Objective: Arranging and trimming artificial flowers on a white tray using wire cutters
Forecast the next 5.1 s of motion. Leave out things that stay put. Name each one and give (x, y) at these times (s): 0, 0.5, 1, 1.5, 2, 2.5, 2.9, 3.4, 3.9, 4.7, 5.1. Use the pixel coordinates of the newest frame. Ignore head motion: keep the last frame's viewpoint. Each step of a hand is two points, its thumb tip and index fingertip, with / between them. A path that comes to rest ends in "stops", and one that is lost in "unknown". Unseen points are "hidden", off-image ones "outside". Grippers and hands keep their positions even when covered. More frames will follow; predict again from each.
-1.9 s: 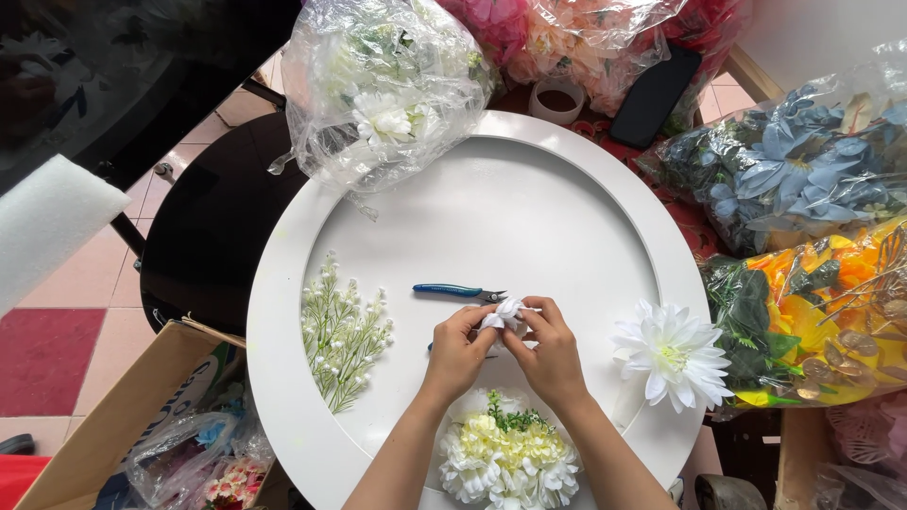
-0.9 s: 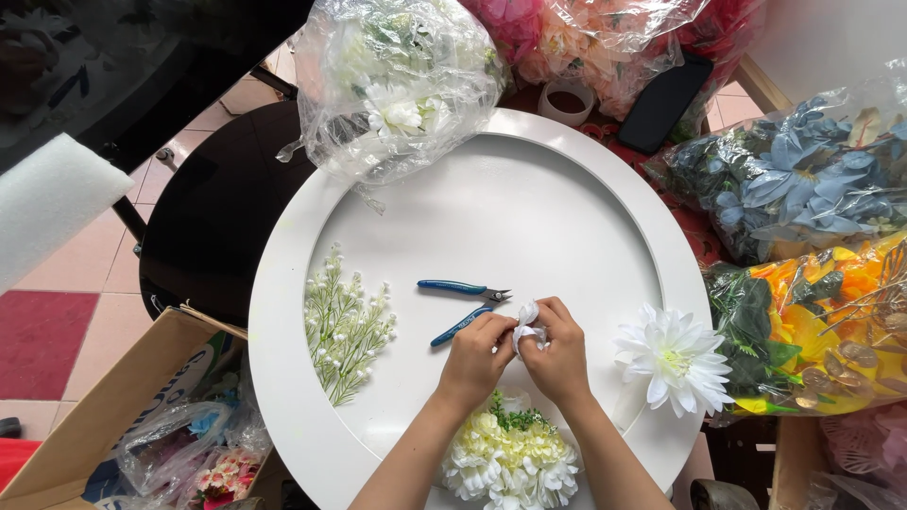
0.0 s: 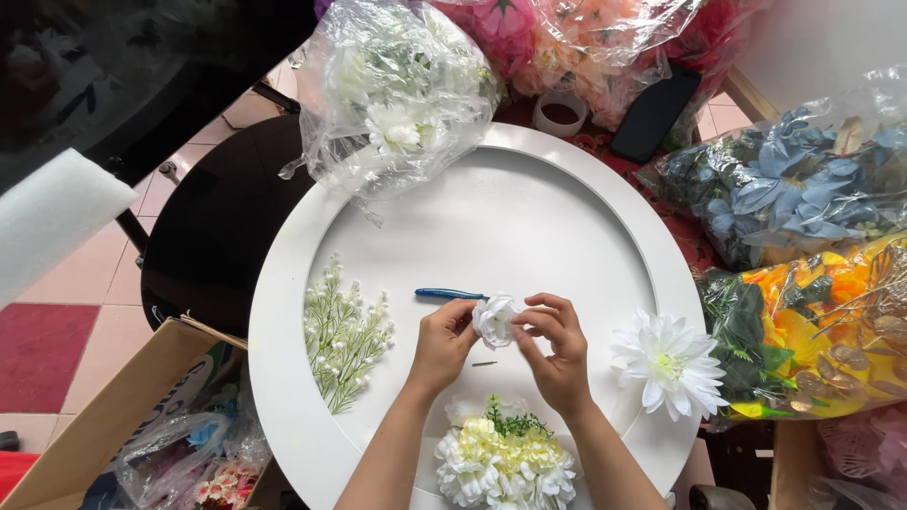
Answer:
small white artificial flower: (496, 320) (516, 327) (514, 331) (554, 313) (561, 321) (563, 316) (561, 319) (550, 323) (548, 324) (541, 324) (534, 328)
blue-handled wire cutters: (462, 296) (462, 296) (462, 296) (473, 307) (472, 300) (518, 327) (517, 323) (518, 327) (518, 328) (512, 320) (499, 316)
left hand: (486, 315)/(489, 310) (493, 326)/(500, 320) (489, 329)/(496, 329) (466, 338)/(462, 312) (475, 322)/(463, 327) (512, 353)/(511, 311) (512, 348)/(509, 310) (516, 349)/(517, 313) (512, 350)/(507, 325) (508, 343)/(507, 318) (497, 339)/(492, 315)
right hand: (519, 329)/(515, 321) (514, 334)/(506, 322) (510, 332)/(507, 331) (562, 319)/(562, 285) (563, 335)/(580, 304) (561, 329)/(577, 308) (552, 328)/(568, 315) (543, 328)/(564, 321) (535, 327)/(557, 323) (530, 325)/(551, 320) (519, 324)/(545, 326)

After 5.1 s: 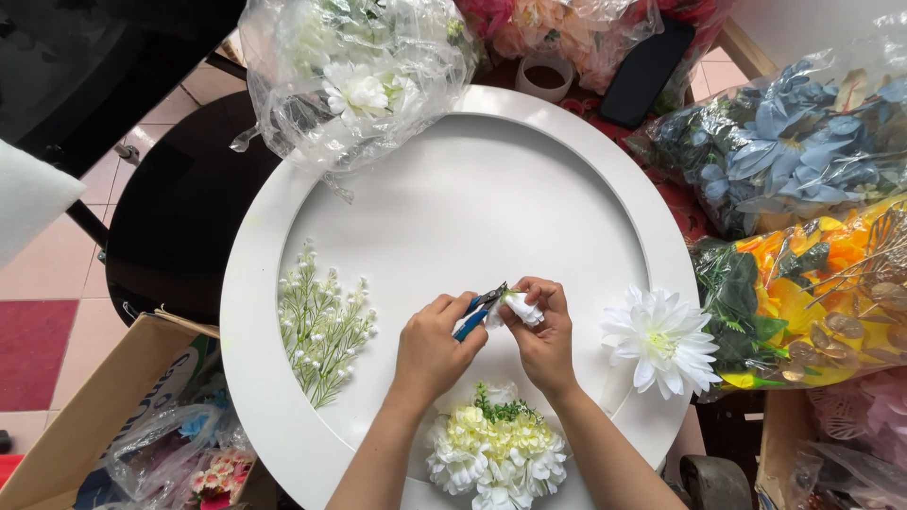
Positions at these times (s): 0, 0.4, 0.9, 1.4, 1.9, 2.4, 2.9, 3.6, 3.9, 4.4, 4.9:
small white artificial flower: (520, 309) (523, 308) (527, 308) (527, 308) (547, 296) (549, 296) (551, 297) (499, 326) (491, 325) (487, 324) (506, 326)
blue-handled wire cutters: (476, 309) (491, 313) (489, 323) (443, 300) (412, 303) (383, 313) (395, 344) stops
left hand: (481, 324)/(476, 297) (487, 322)/(477, 298) (486, 327)/(483, 307) (450, 316)/(437, 280) (442, 312)/(417, 281) (447, 290)/(453, 285) (453, 299)/(457, 292) (480, 311)/(483, 310) (468, 305)/(475, 310) (463, 306)/(470, 307) (488, 319)/(494, 308)
right hand: (504, 306)/(531, 307) (507, 305)/(535, 309) (509, 304)/(538, 305) (542, 298)/(536, 281) (562, 288)/(557, 272) (564, 288)/(558, 272) (564, 287)/(559, 272) (500, 321)/(494, 316) (494, 325)/(491, 329) (493, 327)/(487, 330) (510, 325)/(495, 330)

